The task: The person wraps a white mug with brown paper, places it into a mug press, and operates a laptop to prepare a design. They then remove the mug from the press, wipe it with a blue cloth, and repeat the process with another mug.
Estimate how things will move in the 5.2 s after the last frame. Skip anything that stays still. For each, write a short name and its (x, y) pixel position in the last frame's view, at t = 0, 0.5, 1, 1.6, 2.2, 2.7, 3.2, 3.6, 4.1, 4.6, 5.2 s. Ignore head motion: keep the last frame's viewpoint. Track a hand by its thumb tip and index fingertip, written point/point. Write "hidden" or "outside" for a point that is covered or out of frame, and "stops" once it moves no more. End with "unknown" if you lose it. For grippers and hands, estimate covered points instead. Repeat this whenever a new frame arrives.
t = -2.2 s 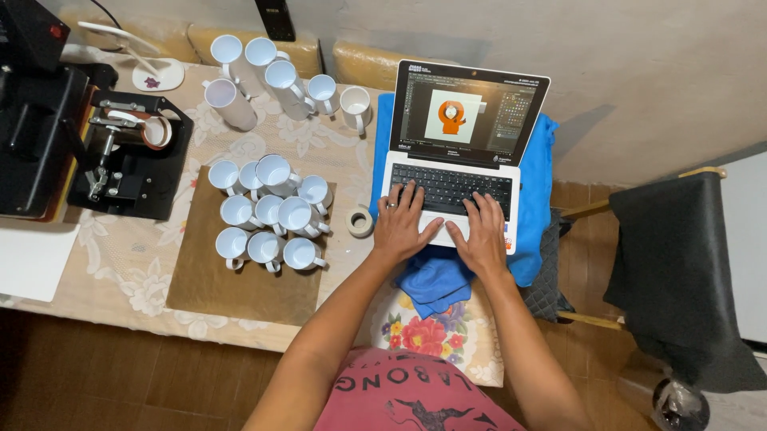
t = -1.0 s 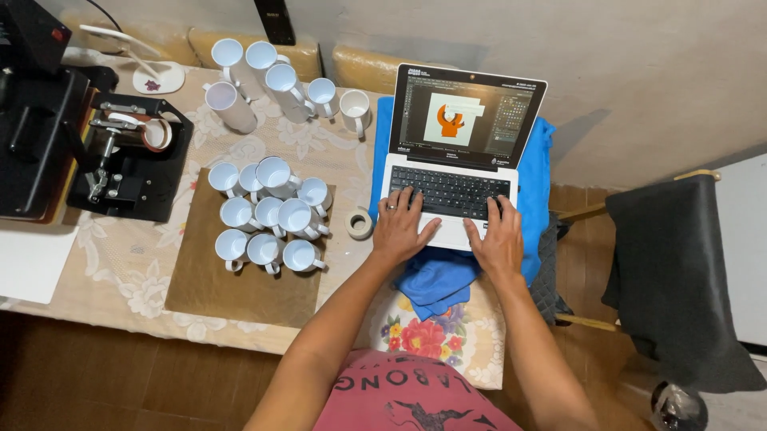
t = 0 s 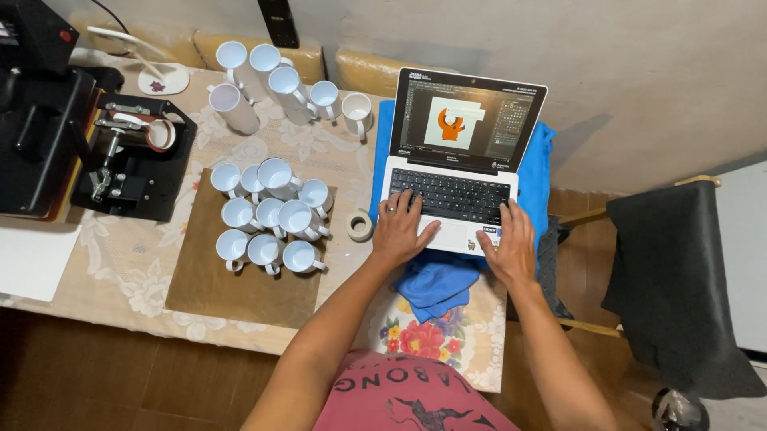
left hand: (439, 223)/(420, 197) (439, 222)/(419, 198) (436, 219)/(414, 197) (436, 219)/(414, 197) (432, 200)/(410, 178) (436, 216)/(415, 190) (437, 221)/(415, 192) stops
right hand: (479, 231)/(502, 205) (455, 231)/(474, 208) (438, 227)/(461, 213) (443, 226)/(465, 202) (463, 222)/(493, 200) (452, 231)/(476, 205) (440, 227)/(464, 202) (446, 236)/(470, 208) (438, 252)/(443, 228) (441, 251)/(449, 230) (448, 249)/(449, 231)

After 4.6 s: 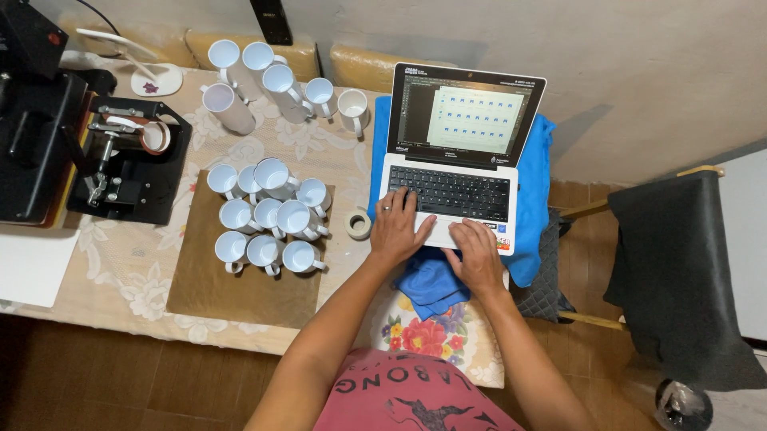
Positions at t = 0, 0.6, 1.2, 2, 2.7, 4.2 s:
right hand: (442, 247)/(449, 225) (449, 245)/(449, 227) (449, 246)/(448, 226) (442, 250)/(445, 228) (437, 248)/(453, 220) (466, 233)/(487, 216)

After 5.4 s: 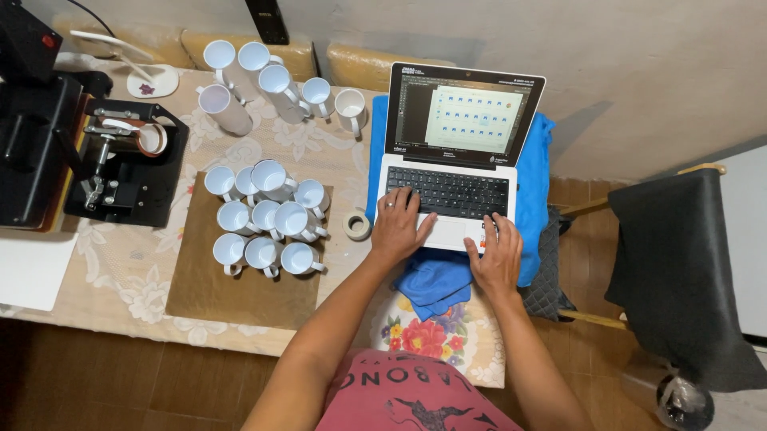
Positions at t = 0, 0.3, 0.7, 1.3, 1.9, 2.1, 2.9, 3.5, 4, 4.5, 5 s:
right hand: (465, 239)/(486, 217) (466, 239)/(488, 217) (468, 237)/(488, 217) (466, 238)/(486, 218) (447, 251)/(448, 232) (453, 247)/(448, 232) stops

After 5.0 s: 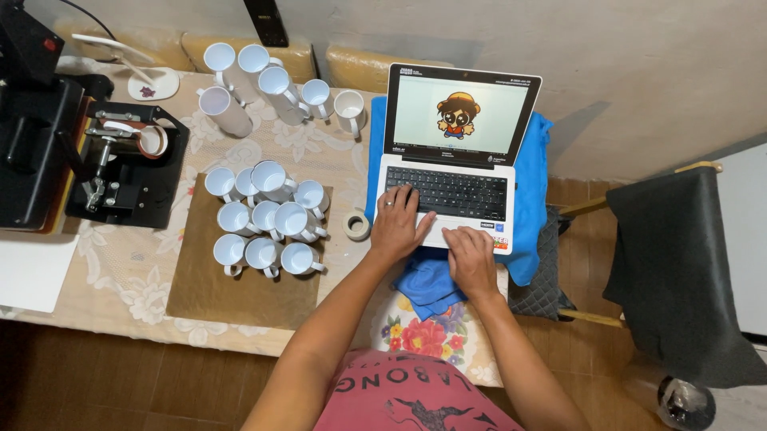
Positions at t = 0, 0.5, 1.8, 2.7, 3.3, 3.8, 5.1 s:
right hand: (451, 245)/(442, 229) (453, 247)/(448, 225) (450, 245)/(445, 227) (452, 247)/(448, 226) (453, 247)/(460, 222) (447, 248)/(442, 225) (455, 244)/(448, 229)

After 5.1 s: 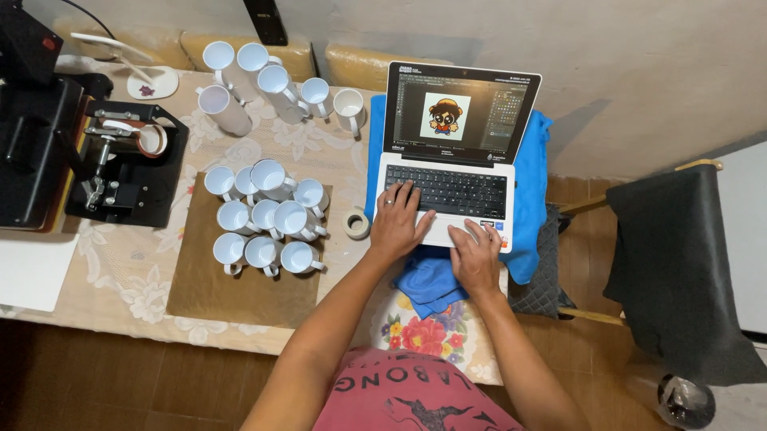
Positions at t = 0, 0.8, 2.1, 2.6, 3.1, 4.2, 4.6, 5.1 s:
right hand: (455, 243)/(448, 227) (437, 246)/(457, 218) (440, 244)/(430, 222) (447, 243)/(440, 221) (444, 244)/(439, 221) (467, 203)/(490, 182) stops

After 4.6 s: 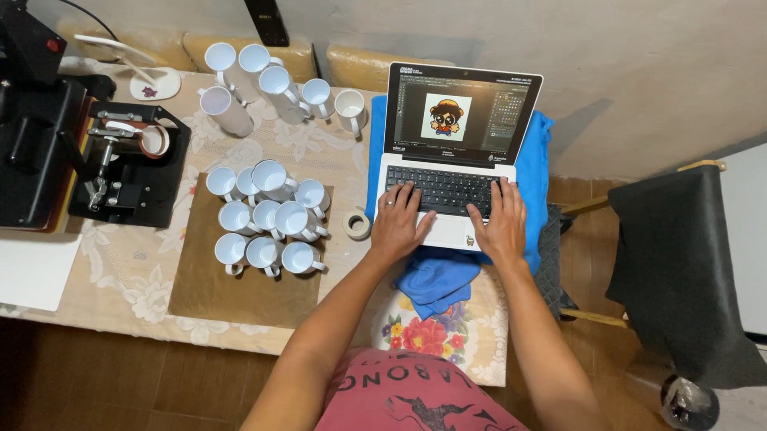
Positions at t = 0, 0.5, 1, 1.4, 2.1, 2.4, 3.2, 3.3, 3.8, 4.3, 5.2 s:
right hand: (468, 204)/(492, 183) (469, 204)/(492, 183) (469, 204)/(493, 183) (469, 205)/(493, 183) (469, 205)/(492, 184) (469, 206)/(493, 183) (446, 245)/(442, 229) (444, 244)/(440, 228) (472, 213)/(493, 194) (474, 201)/(497, 178) (436, 247)/(443, 228)

